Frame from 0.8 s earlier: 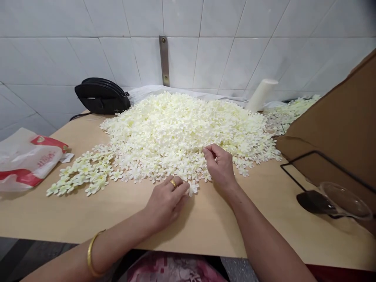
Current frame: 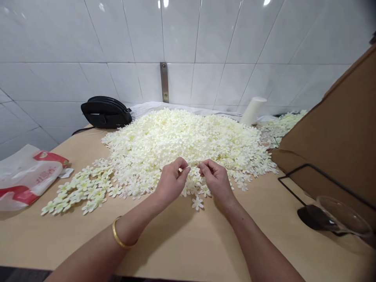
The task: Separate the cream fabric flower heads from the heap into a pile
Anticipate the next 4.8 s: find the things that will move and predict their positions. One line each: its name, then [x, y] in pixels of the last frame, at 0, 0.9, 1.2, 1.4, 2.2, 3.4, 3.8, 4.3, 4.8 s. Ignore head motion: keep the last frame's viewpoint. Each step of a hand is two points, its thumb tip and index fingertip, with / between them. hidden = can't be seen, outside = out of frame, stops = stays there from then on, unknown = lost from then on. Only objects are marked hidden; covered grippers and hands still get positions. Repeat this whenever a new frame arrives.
cream fabric flower head: [193, 171] [190, 170] [177, 139] [174, 134] hidden hidden hidden hidden hidden
cream fabric flower head: hidden hidden hidden hidden [162, 187] [181, 166] [182, 152] [183, 134] [182, 138]
left hand: [190, 171]/[189, 175] [190, 171]/[187, 165] [180, 138]/[176, 136] [174, 131]/[172, 129] [163, 189]/[162, 186] [178, 166]/[182, 164] [180, 148]/[180, 147] [182, 132]/[182, 134] [180, 135]/[177, 138]
right hand: [202, 165]/[199, 172] [195, 169]/[194, 177] [192, 174]/[189, 179] [189, 176]/[187, 181] [192, 174]/[190, 179] [182, 166]/[182, 174] [183, 149]/[184, 159] [186, 132]/[188, 140] [187, 135]/[187, 142]

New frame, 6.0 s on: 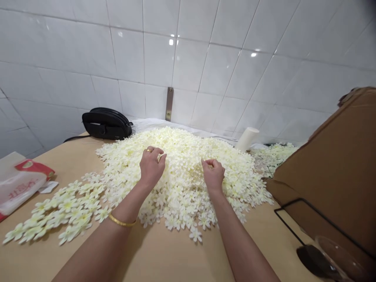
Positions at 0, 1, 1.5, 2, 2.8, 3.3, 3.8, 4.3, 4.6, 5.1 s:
cream fabric flower head: hidden [164, 202] [167, 194] [169, 160] hidden hidden hidden hidden hidden hidden
cream fabric flower head: hidden hidden hidden hidden hidden hidden hidden [174, 199] [174, 188] [159, 161]
left hand: [164, 153]/[165, 154] [162, 198]/[163, 198] [162, 191]/[163, 194] [165, 158]/[165, 160] [191, 171]/[188, 178] [172, 166]/[173, 166] [128, 206]/[130, 210] [166, 197]/[173, 198] [172, 187]/[169, 196] [159, 158]/[154, 161]
right hand: [205, 159]/[206, 163] [174, 201]/[175, 202] [185, 195]/[186, 201] [195, 185]/[196, 193] [204, 180]/[201, 184] [204, 182]/[202, 186] [192, 190]/[191, 195] [183, 199]/[179, 202] [187, 195]/[184, 198] [191, 192]/[187, 195]

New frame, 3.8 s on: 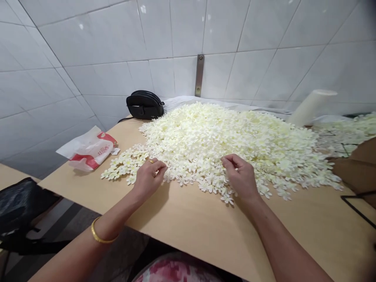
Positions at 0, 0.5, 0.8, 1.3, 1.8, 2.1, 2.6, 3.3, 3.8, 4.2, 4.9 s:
cream fabric flower head: hidden [205, 168] [205, 158] [190, 134] hidden hidden hidden hidden hidden hidden hidden
cream fabric flower head: hidden hidden hidden hidden hidden [176, 175] [186, 151] [191, 128] hidden hidden hidden
cream fabric flower head: hidden hidden hidden hidden hidden hidden hidden hidden hidden [167, 174] [166, 165]
left hand: [166, 167]/[168, 170] [197, 165]/[203, 167] [203, 156]/[200, 164] [189, 131]/[185, 134] [169, 163]/[170, 168] [170, 178]/[173, 181] [183, 148]/[182, 155] [187, 127]/[187, 130] [159, 165]/[161, 167] [163, 170]/[164, 173] [166, 163]/[165, 167]
right hand: [224, 160]/[222, 164] [214, 167]/[209, 170] [218, 164]/[214, 167] [222, 162]/[218, 166] [227, 160]/[223, 163] [225, 160]/[223, 163] [221, 161]/[218, 166] [216, 164]/[213, 169] [214, 167]/[212, 170] stops

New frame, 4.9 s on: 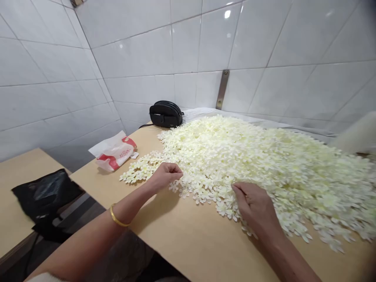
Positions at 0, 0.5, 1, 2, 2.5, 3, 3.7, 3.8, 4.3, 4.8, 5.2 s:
cream fabric flower head: [184, 177] [213, 140] hidden hidden hidden hidden hidden hidden hidden hidden hidden
cream fabric flower head: hidden hidden hidden hidden [195, 168] [231, 183] [219, 140] hidden hidden hidden hidden
cream fabric flower head: hidden hidden hidden hidden hidden hidden hidden hidden hidden [236, 185] [245, 182]
left hand: [184, 175]/[182, 179] [209, 138]/[211, 143] [179, 155]/[181, 158] [193, 170]/[194, 169] [193, 162]/[195, 168] [227, 179]/[226, 186] [218, 140]/[218, 139] [218, 143]/[218, 142] [235, 201]/[233, 197] [229, 185]/[228, 187] [244, 185]/[239, 186]
right hand: [235, 188]/[233, 193] [237, 185]/[232, 191] [237, 188]/[234, 194] [236, 187]/[234, 194] [236, 187]/[235, 196] [238, 185]/[235, 190] [276, 179]/[271, 182] [280, 178]/[274, 180] [272, 179]/[266, 183] [255, 184]/[254, 193] [251, 181]/[247, 179]

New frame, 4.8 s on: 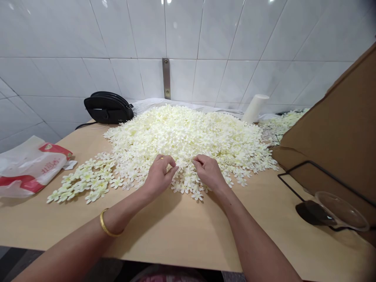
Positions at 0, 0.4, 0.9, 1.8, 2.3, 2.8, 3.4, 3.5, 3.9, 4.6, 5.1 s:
cream fabric flower head: hidden [189, 159] [195, 156] [188, 156] [178, 128] hidden hidden hidden hidden hidden hidden
cream fabric flower head: [197, 195] [197, 195] [197, 195] [197, 195] [197, 195] [197, 195] [197, 195] [197, 195] [199, 192] [168, 140] [161, 136]
left hand: [176, 167]/[175, 170] [186, 164]/[183, 166] [182, 162]/[180, 156] [176, 162]/[177, 160] [174, 165]/[176, 169] [176, 165]/[178, 167] [183, 203]/[188, 198] [184, 205]/[190, 200] [191, 193]/[195, 199] [165, 139]/[164, 144] [158, 133]/[157, 138]
right hand: [195, 160]/[195, 168] [189, 159]/[188, 158] [192, 156]/[196, 158] [191, 154]/[190, 161] [178, 128]/[178, 129] [206, 140]/[204, 142] [222, 188]/[218, 188] [217, 191]/[212, 186] [217, 189]/[211, 188] [196, 142]/[192, 143] [183, 130]/[180, 131]

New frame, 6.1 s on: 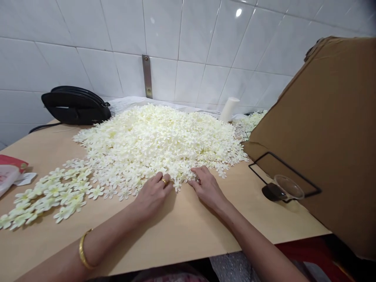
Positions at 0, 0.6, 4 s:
left hand: [165, 188]/[170, 188] [158, 165]/[157, 168] [85, 182]/[88, 175]
right hand: [194, 180]/[190, 172] [187, 154]/[183, 144] unknown

